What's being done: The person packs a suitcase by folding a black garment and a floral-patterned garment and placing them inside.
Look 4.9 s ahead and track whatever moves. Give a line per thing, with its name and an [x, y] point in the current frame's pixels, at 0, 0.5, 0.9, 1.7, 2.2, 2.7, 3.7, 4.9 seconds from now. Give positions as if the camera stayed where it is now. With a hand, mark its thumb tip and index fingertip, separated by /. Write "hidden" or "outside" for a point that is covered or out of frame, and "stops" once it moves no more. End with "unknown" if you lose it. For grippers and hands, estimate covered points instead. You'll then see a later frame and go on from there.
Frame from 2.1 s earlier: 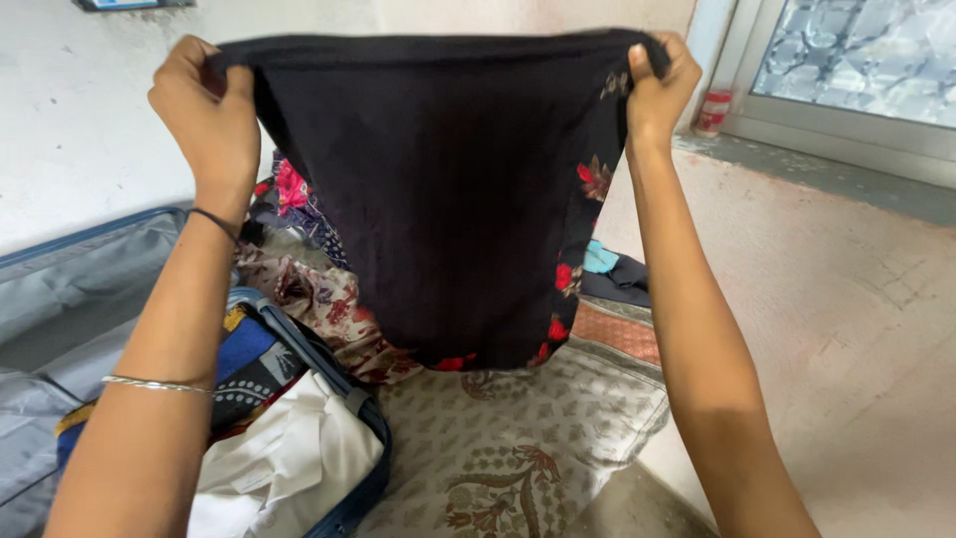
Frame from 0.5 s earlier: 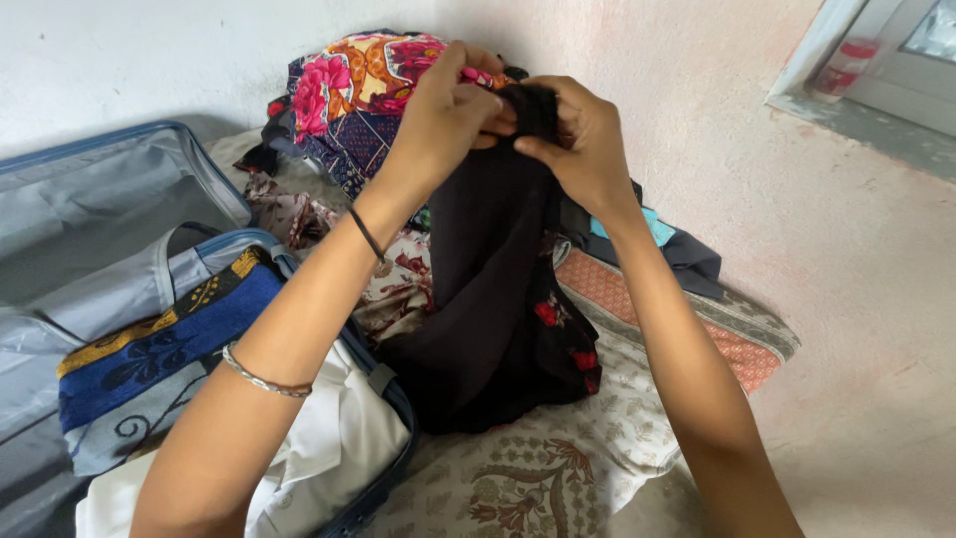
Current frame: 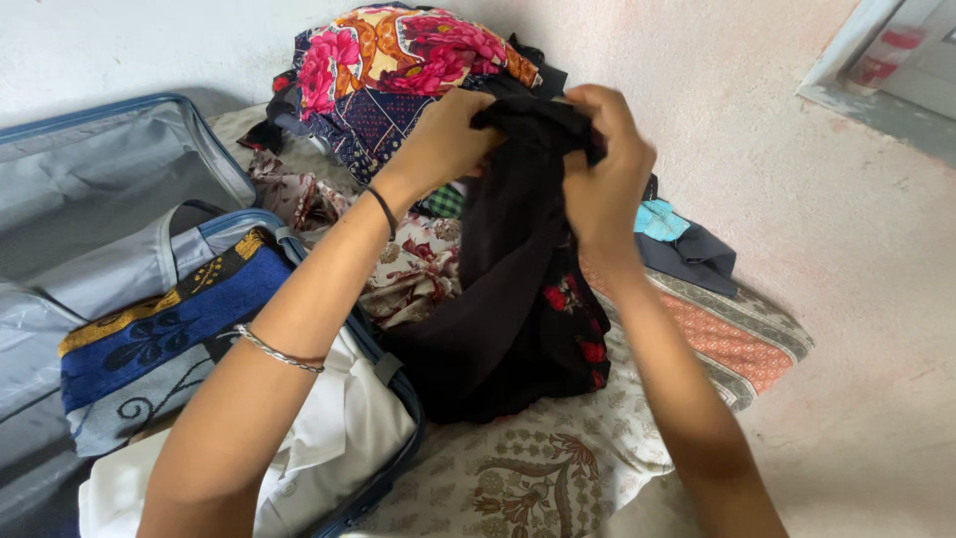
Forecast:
black garment with red flowers: [515, 284] [527, 220] [533, 145] [448, 348] [393, 347] [265, 360] [246, 437] [264, 425]
left hand: [504, 134]/[502, 126] [503, 75]/[498, 37] [349, 78]/[357, 74] [320, 324]/[303, 309] [269, 376]/[266, 366] [82, 397]/[116, 403] outside/[64, 454] [330, 488]/[326, 454]
right hand: [562, 133]/[553, 97] [418, 270]/[438, 206] [549, 209]/[577, 227] [416, 282]/[403, 267] [368, 278]/[371, 285] [186, 241]/[193, 223] [234, 363]/[229, 332] [449, 439]/[444, 402]

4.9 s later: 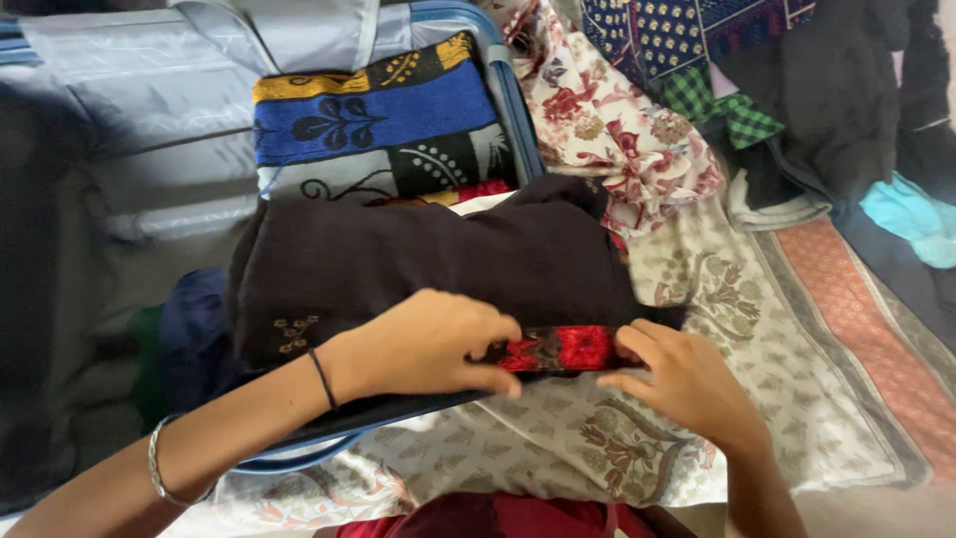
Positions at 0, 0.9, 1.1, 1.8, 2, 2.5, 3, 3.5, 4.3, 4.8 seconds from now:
black garment with red flowers: [441, 276] [448, 285] [454, 289] [497, 267] [476, 260] [449, 276] [483, 260] [444, 266] [460, 238] [472, 234]
left hand: [509, 393]/[504, 347] [560, 262]/[569, 206] [575, 260]/[585, 232] [599, 188]/[609, 159] [555, 168]/[553, 150] [540, 209]/[533, 197] [558, 158]/[568, 175] [579, 294]/[566, 253] [514, 251]/[543, 207] [530, 273]/[537, 248]
right hand: [614, 381]/[627, 342] [604, 265]/[604, 236] [636, 255]/[638, 231] [704, 241]/[699, 193] [643, 206]/[636, 178] [605, 273]/[589, 267] [670, 257]/[647, 249] [606, 296]/[596, 255] [655, 285]/[652, 255] [684, 277]/[671, 258]

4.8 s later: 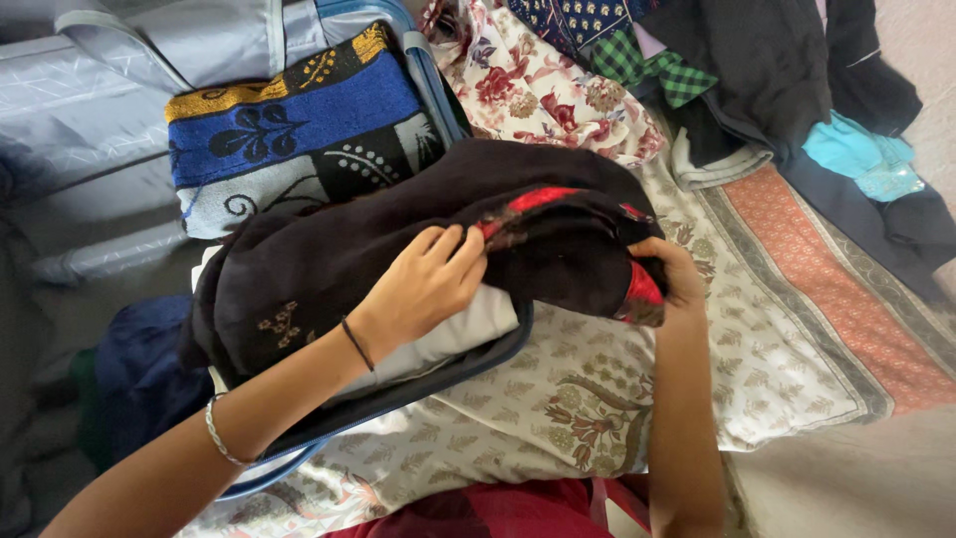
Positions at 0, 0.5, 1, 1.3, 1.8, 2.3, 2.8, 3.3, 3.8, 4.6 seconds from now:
black garment with red flowers: [411, 239] [408, 263] [418, 270] [360, 280] [389, 277] [372, 290] [360, 286] [296, 279] [270, 277] [239, 293]
left hand: [469, 273]/[472, 247] [538, 293]/[532, 231] [560, 349]/[548, 271] [399, 211]/[449, 213] [414, 274]/[398, 230] [438, 291]/[390, 214] [442, 323]/[437, 254] [246, 238]/[284, 210] [285, 336]/[275, 268] [385, 382]/[360, 313]
right hand: [637, 250]/[623, 232] [608, 276]/[611, 239] [628, 252]/[652, 177] [500, 260]/[447, 179] [511, 353]/[524, 259] [514, 405]/[502, 346] [508, 289]/[521, 233] [352, 255]/[330, 166] [361, 203]/[334, 163] [355, 215]/[347, 206]

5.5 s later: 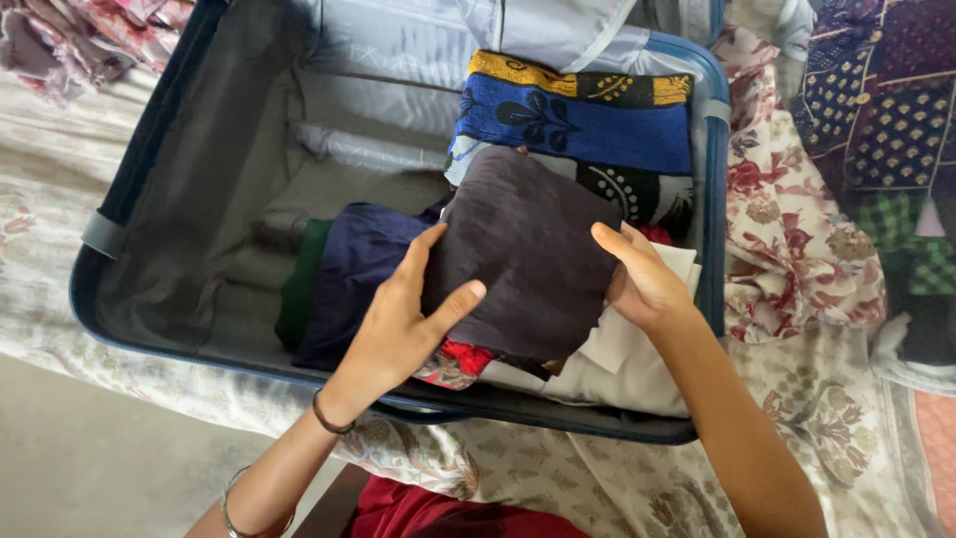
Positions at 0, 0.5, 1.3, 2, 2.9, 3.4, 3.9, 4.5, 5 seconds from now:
black garment with red flowers: [520, 262] [538, 261] [295, 198] [267, 248] [247, 235] [247, 235] [247, 235] hidden hidden
left hand: [476, 282]/[438, 222] [478, 283]/[438, 217] [200, 210]/[157, 137] [280, 293]/[214, 223] [301, 313]/[357, 228] [519, 302]/[558, 241] [708, 293]/[744, 256] [738, 225]/[737, 223] [815, 232]/[822, 218]
right hand: [598, 232]/[581, 218] [588, 263]/[582, 225] [318, 215]/[302, 173] [284, 258]/[242, 160] [381, 303]/[351, 210] [600, 285]/[628, 201] [767, 275]/[812, 247] [835, 294]/[831, 270] [819, 255]/[827, 242]

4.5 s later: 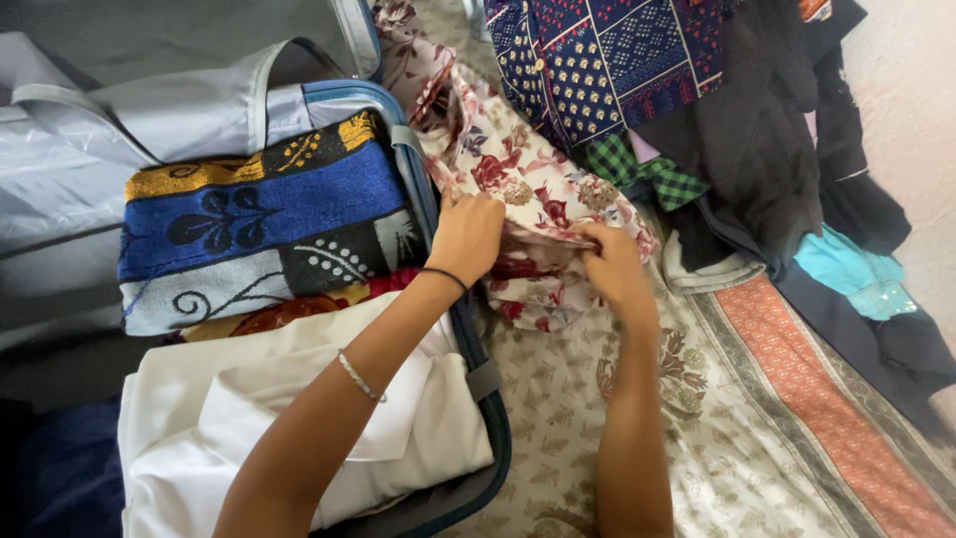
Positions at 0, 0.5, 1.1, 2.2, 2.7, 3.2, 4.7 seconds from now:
cream floral-patterned garment: [541, 209] [541, 214] [537, 224] [546, 233] [543, 233] [537, 231] [546, 232]
left hand: [490, 225]/[491, 222] [523, 222]/[523, 208] [534, 222]/[541, 208] [543, 239]/[551, 216] [536, 219]/[538, 204] [554, 233]/[555, 218] [563, 243]/[570, 233]
right hand: [589, 251]/[578, 231] [546, 235]/[549, 219] [566, 234]/[570, 214] [611, 210]/[604, 207] [602, 217]/[592, 224] [584, 222]/[588, 212] [553, 263]/[563, 233]

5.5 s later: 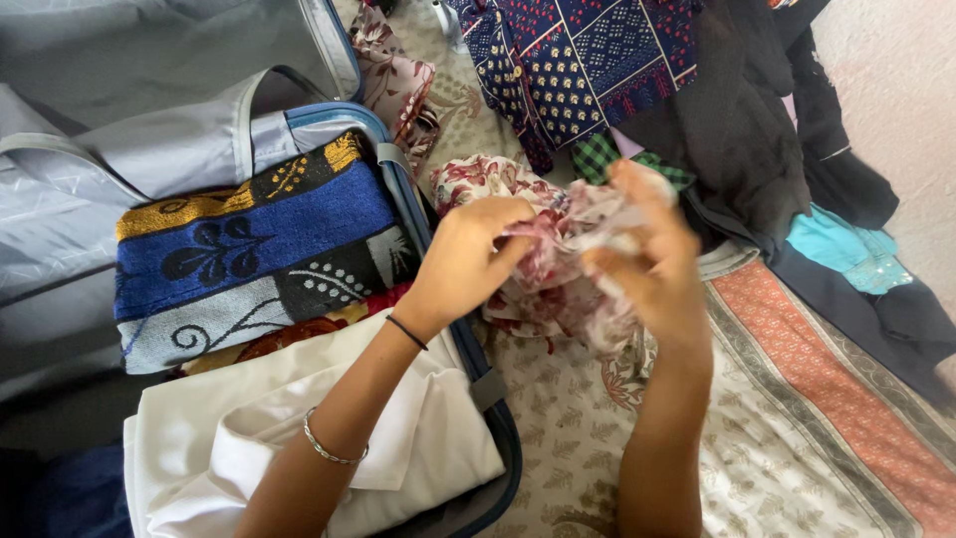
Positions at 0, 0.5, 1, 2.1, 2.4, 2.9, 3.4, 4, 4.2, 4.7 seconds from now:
cream floral-patterned garment: [556, 262] [586, 283] [583, 281] [580, 296] [596, 291] [581, 302] [600, 274] [580, 296] [582, 282] [576, 282]
left hand: [528, 235]/[525, 225] [551, 280]/[559, 266] [520, 233]/[533, 218] [513, 249]/[528, 227] [536, 273]/[516, 258] [553, 260]/[546, 248] [471, 235]/[468, 216] [510, 267]/[516, 245] [515, 247]/[512, 213] [524, 241]/[530, 203]
right hand: [582, 238]/[605, 184] [675, 223]/[678, 208] [612, 251]/[639, 184] [544, 281]/[574, 194] [690, 229]/[688, 206] [557, 296]/[558, 220] [766, 198]/[776, 205] [636, 223]/[639, 214] [663, 196]/[668, 199] [597, 250]/[596, 213]

